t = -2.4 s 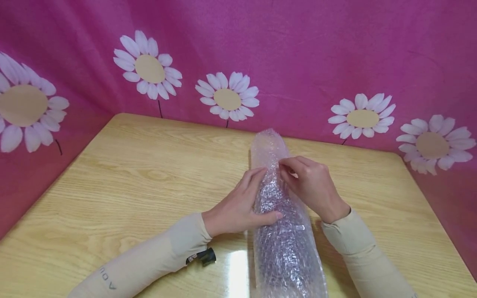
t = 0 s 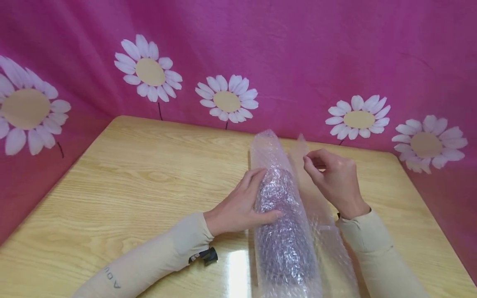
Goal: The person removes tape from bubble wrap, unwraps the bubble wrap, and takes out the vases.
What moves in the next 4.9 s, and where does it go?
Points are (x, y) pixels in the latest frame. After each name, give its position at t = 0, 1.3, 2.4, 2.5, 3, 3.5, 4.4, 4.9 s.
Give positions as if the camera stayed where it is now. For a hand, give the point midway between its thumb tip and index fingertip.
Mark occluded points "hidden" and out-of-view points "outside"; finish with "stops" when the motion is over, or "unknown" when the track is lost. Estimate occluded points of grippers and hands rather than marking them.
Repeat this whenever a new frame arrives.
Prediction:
piece of clear tape: (304, 158) (320, 165) (343, 170) (345, 170) (359, 166) hidden hidden hidden
right hand: (306, 159) (321, 167) (344, 170) (346, 171) (360, 167) (337, 178) (302, 205) (301, 209)

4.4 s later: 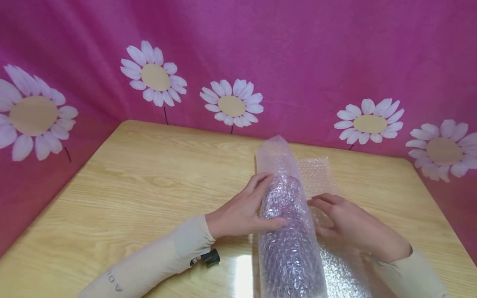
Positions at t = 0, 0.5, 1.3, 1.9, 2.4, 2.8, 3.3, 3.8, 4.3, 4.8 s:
left hand: (281, 193) (281, 193) (287, 193) (302, 199) (315, 209) (314, 211) (308, 212) (302, 210) (298, 208) (294, 206)

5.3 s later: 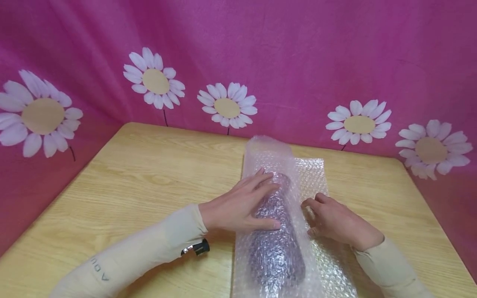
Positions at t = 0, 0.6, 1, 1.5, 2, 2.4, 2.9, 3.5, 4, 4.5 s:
ribbed purple glass vase: (276, 228) (279, 227) (283, 227) (286, 225) (286, 225) (286, 225) (289, 224) (294, 223) stops
left hand: (280, 201) (276, 199) (270, 198) (265, 196) (259, 194) (261, 196) (265, 195) unknown
right hand: (303, 218) (306, 218) (305, 217) (305, 215) (305, 215) (306, 216) (308, 217) (315, 216) stops

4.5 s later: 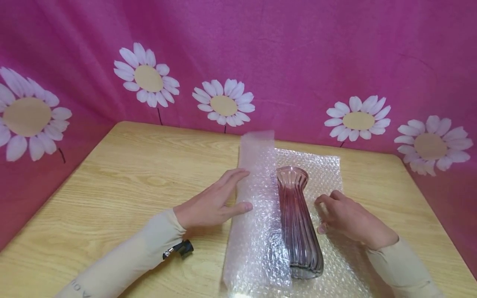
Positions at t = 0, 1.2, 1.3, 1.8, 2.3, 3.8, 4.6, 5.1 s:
clear bubble wrap sheet: (287, 223) (290, 224) (290, 224) (289, 224) (285, 223) (280, 220) (275, 220) (271, 220)
left hand: (253, 185) (274, 194) (278, 195) (278, 199) (266, 195) (245, 193) (237, 185) (231, 180)

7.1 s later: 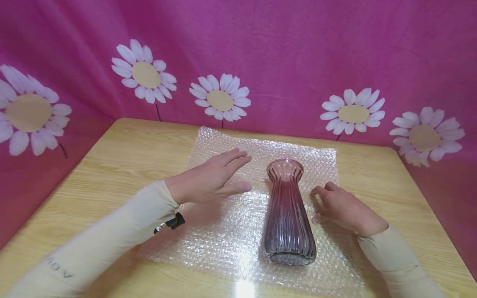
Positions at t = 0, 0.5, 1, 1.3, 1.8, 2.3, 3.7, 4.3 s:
left hand: (253, 170) (257, 176) (260, 178) (263, 179) (265, 181) (268, 179) (277, 189) (278, 194)

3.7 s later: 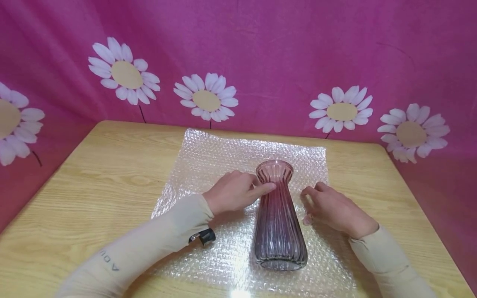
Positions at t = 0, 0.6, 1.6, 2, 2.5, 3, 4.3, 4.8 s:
left hand: (267, 191) (268, 196) (273, 195) (275, 192) (276, 192) (278, 192) (282, 185) (283, 183)

